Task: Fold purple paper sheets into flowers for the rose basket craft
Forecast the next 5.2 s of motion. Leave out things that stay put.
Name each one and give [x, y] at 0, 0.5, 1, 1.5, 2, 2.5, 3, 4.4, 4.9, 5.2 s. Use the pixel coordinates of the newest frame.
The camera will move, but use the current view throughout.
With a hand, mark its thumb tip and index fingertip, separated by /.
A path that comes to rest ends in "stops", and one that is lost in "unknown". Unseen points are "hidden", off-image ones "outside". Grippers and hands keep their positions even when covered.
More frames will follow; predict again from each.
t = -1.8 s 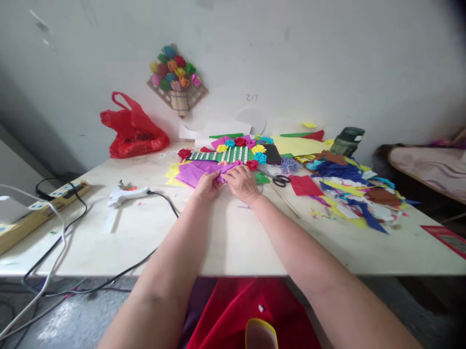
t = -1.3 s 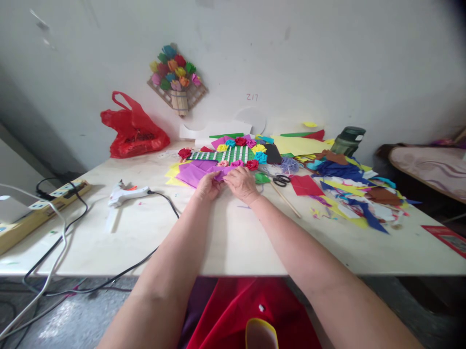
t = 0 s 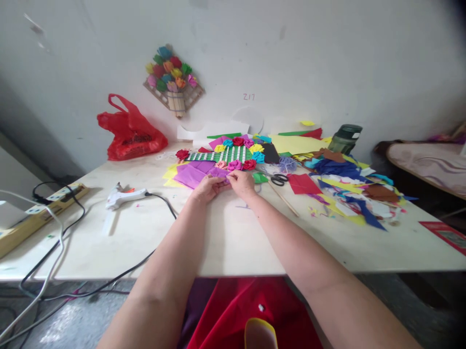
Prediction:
folded purple paper sheet: [221, 174] [221, 174] [220, 174] [224, 177] [225, 176] [225, 175] [227, 176] [229, 185] [232, 175] [232, 175]
left hand: [225, 180]/[225, 177] [226, 178]/[227, 177] [226, 178]/[228, 178] [224, 176]/[225, 176] [221, 173]/[222, 175] [220, 172]/[221, 173] [221, 173]/[222, 175] [224, 169]/[224, 180] [230, 175]/[230, 182] [231, 176]/[228, 183]
right hand: [228, 176]/[227, 176] [230, 177]/[228, 177] [229, 176]/[227, 177] [232, 170]/[229, 175] [227, 182]/[232, 177] [230, 178]/[231, 181] [237, 169]/[237, 170] [227, 186]/[236, 188] [230, 175]/[234, 179] [230, 175]/[233, 178]

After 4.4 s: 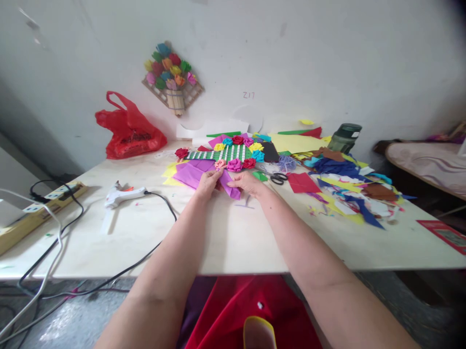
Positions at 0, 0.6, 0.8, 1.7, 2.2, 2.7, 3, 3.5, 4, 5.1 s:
folded purple paper sheet: [229, 183] [231, 174] [232, 174] [232, 169] [232, 169] [233, 175] [233, 173] [231, 180] [231, 181] [230, 177]
left hand: [223, 168]/[223, 179] [229, 174]/[229, 181] [230, 174]/[228, 182] [232, 173]/[226, 179] [230, 175]/[225, 178] [230, 180]/[227, 177] [230, 177]/[229, 175] [231, 183]/[229, 182] [231, 184]/[230, 183] [225, 180]/[226, 174]
right hand: [226, 184]/[235, 187] [230, 174]/[234, 177] [230, 174]/[232, 176] [230, 169]/[232, 173] [230, 168]/[231, 172] [231, 173]/[234, 172] [230, 171]/[233, 171] [234, 174]/[234, 178] [234, 178]/[233, 179] [236, 178]/[231, 173]

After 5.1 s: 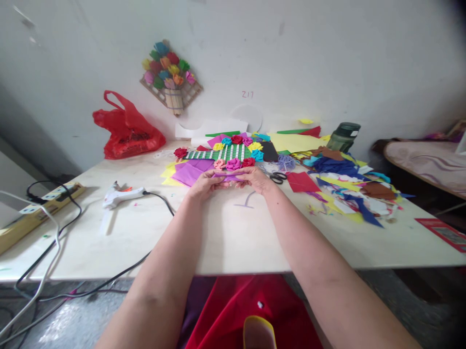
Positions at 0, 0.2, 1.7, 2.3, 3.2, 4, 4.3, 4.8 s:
right hand: [235, 177]/[231, 172] [236, 177]/[231, 173] [235, 174]/[236, 172] [236, 173]/[237, 171] [228, 171]/[230, 174] [236, 169]/[238, 170] stops

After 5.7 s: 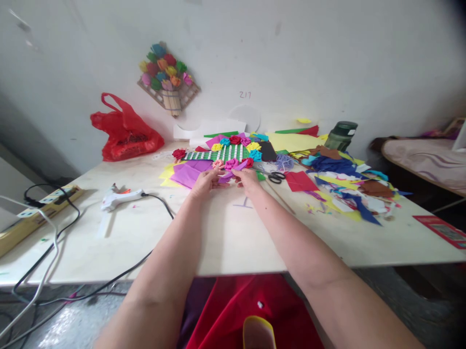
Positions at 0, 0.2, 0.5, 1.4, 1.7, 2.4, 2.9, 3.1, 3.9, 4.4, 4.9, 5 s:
left hand: [221, 169]/[226, 173] [226, 174]/[226, 180] [226, 177]/[224, 183] [229, 177]/[219, 184] [227, 175]/[216, 185] [228, 179]/[224, 183] stops
right hand: [232, 170]/[234, 174] [230, 170]/[233, 175] [229, 171]/[232, 176] [230, 170]/[233, 176] [231, 169]/[232, 175] [226, 174]/[230, 179] [223, 176]/[228, 179] [224, 176]/[227, 178] [224, 176]/[233, 182] [224, 174]/[234, 181] stops

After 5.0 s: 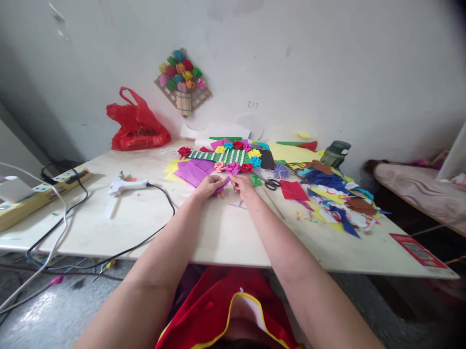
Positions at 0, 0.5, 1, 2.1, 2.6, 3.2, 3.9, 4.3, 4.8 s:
folded purple paper sheet: [226, 180] [227, 179] [229, 180] [227, 181] [229, 182] [236, 181] stops

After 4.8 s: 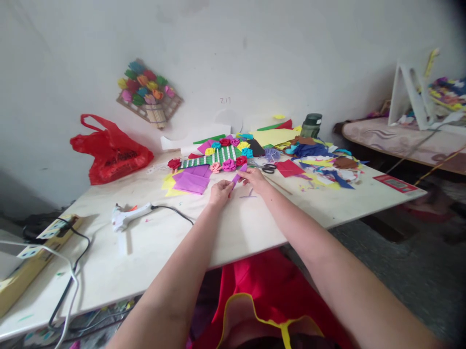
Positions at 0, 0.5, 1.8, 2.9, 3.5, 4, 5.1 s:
folded purple paper sheet: [238, 176] [238, 176] [221, 180] stops
left hand: [235, 183]/[233, 189] [235, 182]/[233, 189] [222, 184]/[217, 188] [223, 183]/[220, 188] [224, 183]/[221, 189] [224, 183]/[222, 189] [223, 184]/[218, 191]
right hand: [236, 172]/[237, 175] [232, 178]/[236, 182] [216, 179]/[220, 183] [219, 174]/[223, 179] [222, 171]/[223, 176] [224, 170]/[224, 175] [222, 175]/[226, 182]

